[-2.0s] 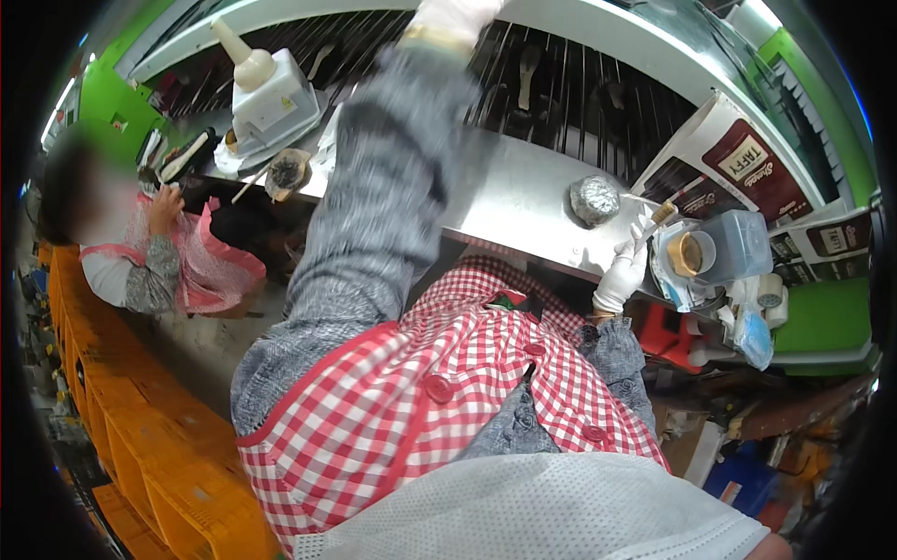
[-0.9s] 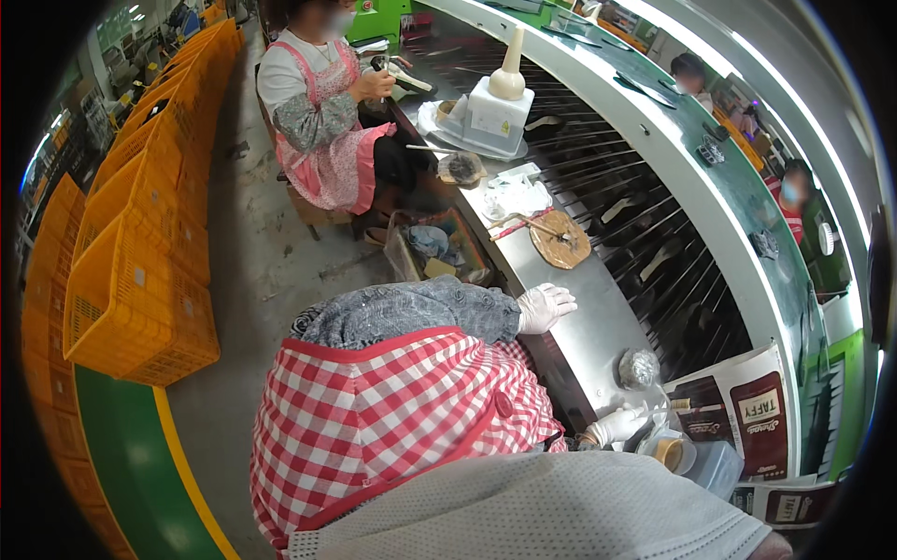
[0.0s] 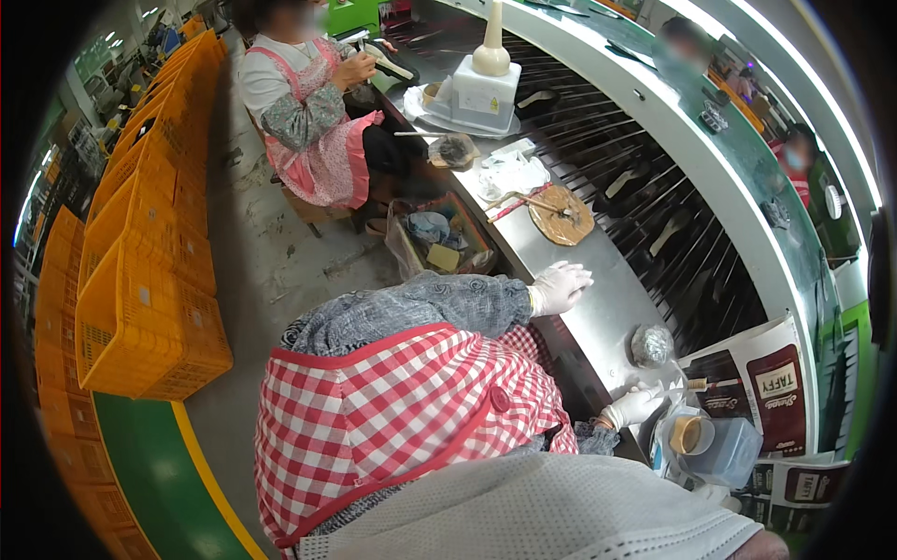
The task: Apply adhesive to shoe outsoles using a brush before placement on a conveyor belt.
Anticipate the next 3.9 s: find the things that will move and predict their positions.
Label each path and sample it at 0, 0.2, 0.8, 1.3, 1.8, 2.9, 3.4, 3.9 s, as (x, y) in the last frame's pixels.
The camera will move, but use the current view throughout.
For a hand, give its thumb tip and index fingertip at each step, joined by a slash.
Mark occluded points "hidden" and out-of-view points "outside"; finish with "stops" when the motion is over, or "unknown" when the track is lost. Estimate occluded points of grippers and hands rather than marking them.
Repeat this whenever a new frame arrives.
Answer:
small glue brush with white handle: (678, 389) (680, 393) (681, 391) (691, 382) (686, 388) (682, 406) stops
left hand: (577, 293)/(589, 283) (584, 299)/(596, 288) (588, 312)/(595, 299) (586, 308)/(598, 294) (579, 315)/(592, 299) (574, 315)/(592, 304) (571, 319)/(587, 305) (568, 318)/(583, 305)
right hand: (658, 388)/(657, 380) (659, 393)/(658, 384) (663, 393)/(664, 385) (666, 380)/(668, 373) (668, 387)/(672, 381) (664, 402)/(666, 394) stops

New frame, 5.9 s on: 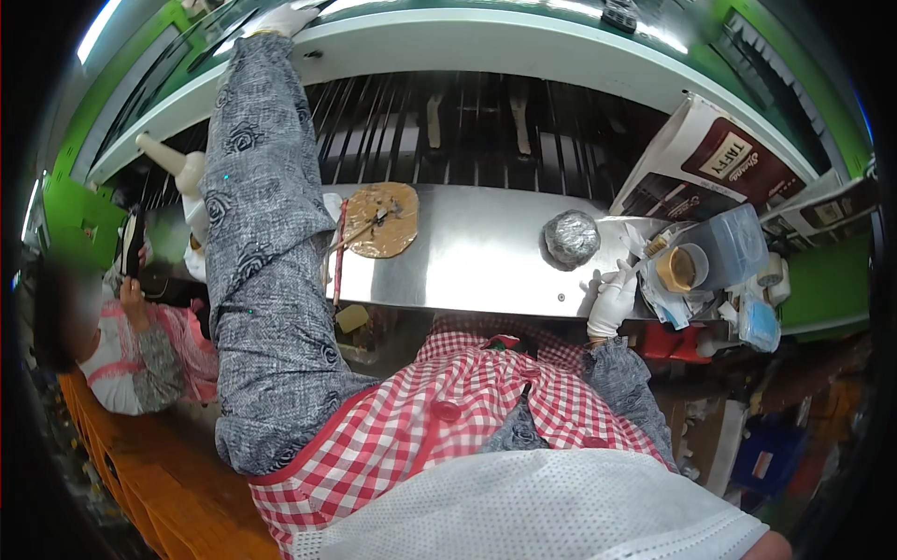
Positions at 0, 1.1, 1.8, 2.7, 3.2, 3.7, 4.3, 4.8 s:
small glue brush with white handle: (641, 260) (691, 268) (709, 301) (604, 255) (597, 277) (594, 288) (615, 274) (607, 273)
black shoe outsole: hidden (576, 249) (583, 258) (572, 276) (584, 264) (591, 263) (585, 269) (576, 286)
left hand: outside (547, 279)/(545, 246) (540, 271)/(566, 277) (537, 286)/(558, 285) (551, 271)/(574, 271) (562, 276)/(581, 273) (555, 285)/(577, 285) (540, 297)/(561, 298)
right hand: (632, 279)/(630, 268) (672, 287)/(672, 272) (711, 314)/(711, 311) (624, 284)/(622, 265) (623, 309)/(613, 286) (597, 321)/(599, 303) (620, 306)/(624, 290) (624, 299)/(627, 285)

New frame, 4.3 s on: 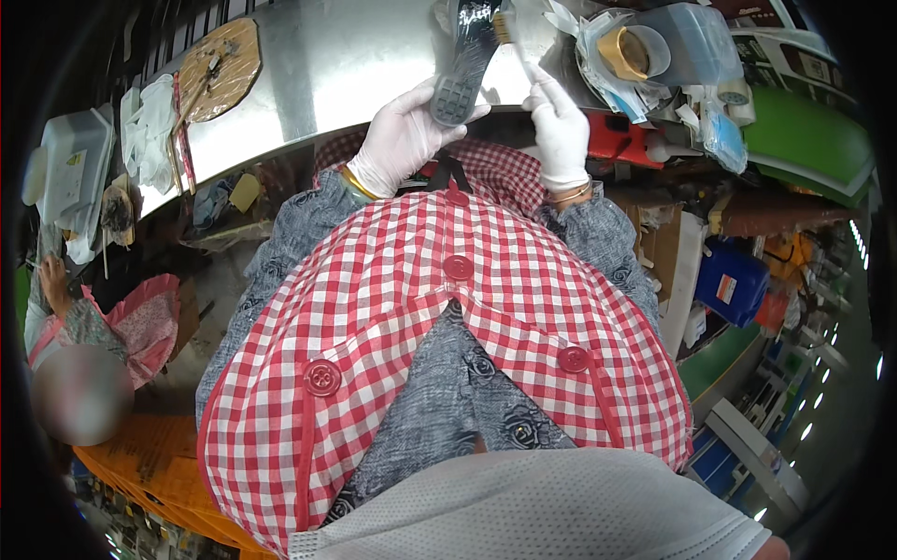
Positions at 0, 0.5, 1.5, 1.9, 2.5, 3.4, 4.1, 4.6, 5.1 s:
small glue brush with white handle: (517, 50) (503, 52) (520, 18) (524, 23) (474, 71) (510, 37) (432, 87) (443, 121) (455, 73)
black shoe outsole: (468, 50) (460, 77) (477, 75) (482, 73) (471, 53) (419, 21) (406, 26) (424, 42) (431, 43)
left hand: (428, 85)/(461, 76) (410, 109)/(443, 101) (435, 120)/(464, 101) (445, 118)/(472, 95) (431, 88)/(462, 66) (382, 45)/(410, 12) (363, 40)/(392, 19) (365, 43)/(410, 29) (367, 47)/(406, 33)
right hand: (537, 91)/(536, 70) (541, 82)/(538, 63) (544, 63)/(541, 34) (541, 66)/(527, 36) (528, 95)/(514, 67) (534, 77)/(520, 48) (509, 121)/(489, 88) (526, 117)/(496, 99) (524, 100)/(504, 78)

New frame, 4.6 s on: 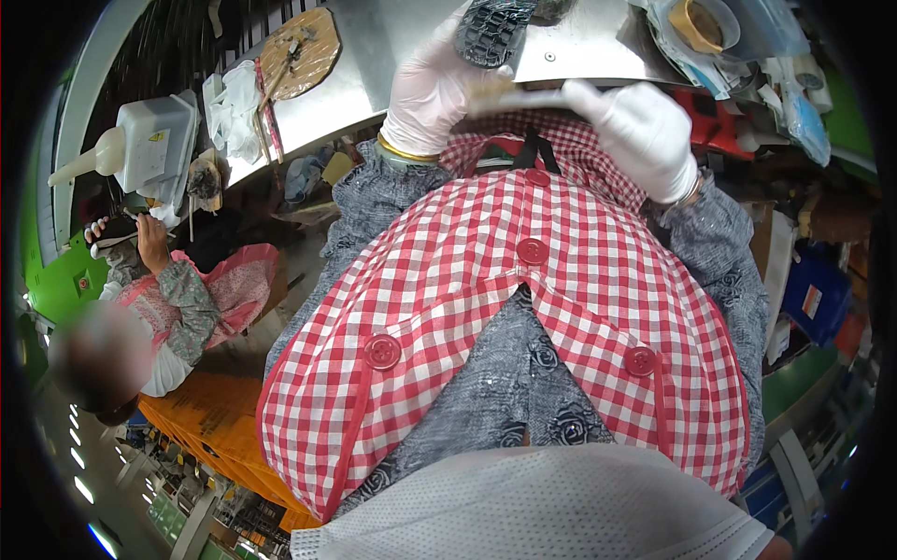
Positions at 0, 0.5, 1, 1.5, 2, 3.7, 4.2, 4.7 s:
small glue brush with white handle: (524, 99) (531, 49) (582, 27) (637, 17) hidden outside (708, 42) (719, 43)
black shoe outsole: (498, 20) (506, 20) (536, 40) (540, 43) (520, 36) hidden hidden hidden
left hand: (437, 23)/(481, 7) (440, 26)/(480, 11) (495, 67)/(527, 48) (487, 79)/(520, 61) (448, 68)/(488, 61) unknown
right hand: (611, 96)/(576, 76) (607, 78)/(582, 55) (613, 69)/(603, 48) (639, 43)/(635, 25) (606, 6)/outside (648, 23)/(646, 9) (688, 64)/(678, 54) (695, 78)/(690, 66)

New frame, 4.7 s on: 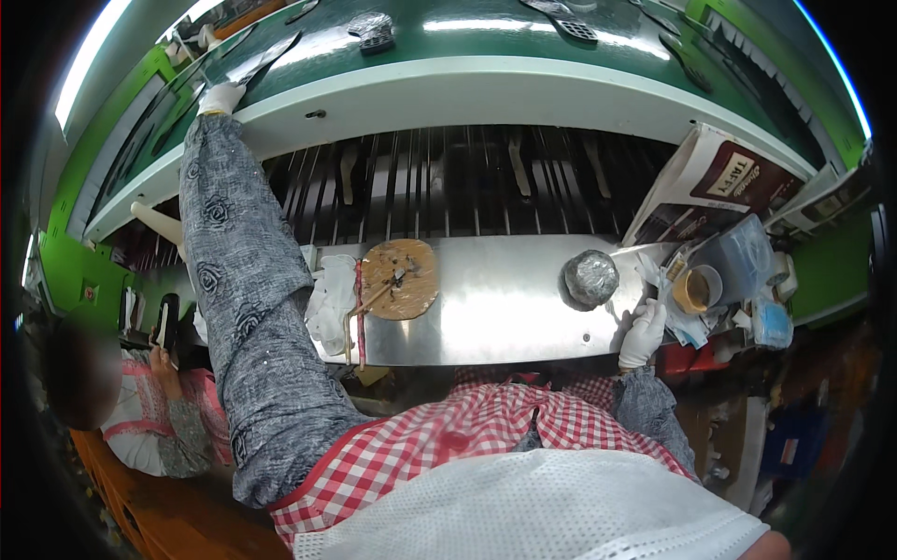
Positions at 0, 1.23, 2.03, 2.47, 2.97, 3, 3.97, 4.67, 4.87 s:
small glue brush with white handle: (669, 276) (645, 261) (672, 276) (589, 274) (566, 292) (565, 293) (588, 301) (586, 285) (598, 274)
black shoe outsole: hidden (509, 192) (547, 288) (542, 299) (548, 297) (546, 297) (560, 289) (557, 295) (556, 300)
left hand: (249, 84)/(241, 84) (468, 248)/(467, 214) (507, 308)/(529, 308) (507, 321)/(529, 318) (516, 311)/(538, 307) (516, 311)/(538, 306) (536, 298)/(555, 291) (531, 314)/(553, 311) (527, 318)/(550, 315)
right hand: (652, 309)/(649, 301) (632, 287)/(629, 283) (686, 291)/(686, 285) (611, 294)/(602, 278) (601, 312)/(583, 294) (602, 314)/(583, 295) (592, 331)/(591, 314) (598, 311)/(598, 295) (608, 301)/(607, 287)

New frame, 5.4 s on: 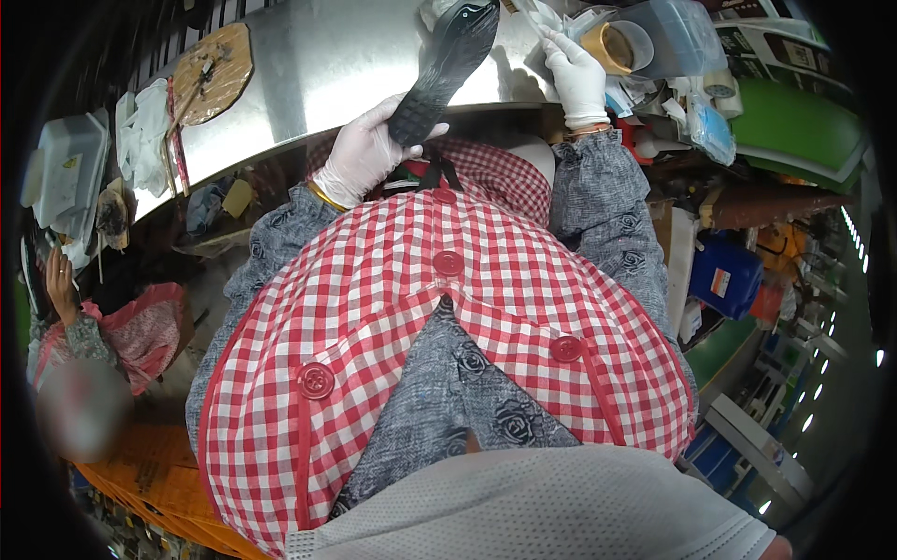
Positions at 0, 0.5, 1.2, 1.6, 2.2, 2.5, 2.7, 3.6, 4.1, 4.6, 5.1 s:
small glue brush with white handle: (528, 18) (524, 5) (511, 12) (491, 15) (499, 30) (455, 54) (466, 20) (423, 28) (432, 25) (406, 54) (419, 77)
black shoe outsole: (447, 70) (452, 66) (460, 65) (464, 69) (449, 41) (428, 22) (419, 21) (390, 14) (371, 16) (379, 21) (397, 38)
left hand: (393, 103)/(426, 94) (395, 102)/(426, 91) (416, 106)/(448, 94) (428, 108)/(456, 90) (409, 65)/(444, 45) (392, 41)/(422, 12) (383, 41)/(418, 10) (339, 36)/(375, 8) (333, 32)/(356, 6) (331, 33)/(362, 6) (353, 27)/(392, 5)
right hand: (546, 48)/(543, 34) (551, 30)/(542, 15) (531, 52)/(529, 28) (517, 62)/(503, 27) (529, 70)/(516, 42) (505, 97)/(496, 64) (507, 75)/(502, 43) (486, 80)/(470, 41) (484, 76)/(465, 43) (481, 86)/(462, 52) (497, 102)/(464, 74)

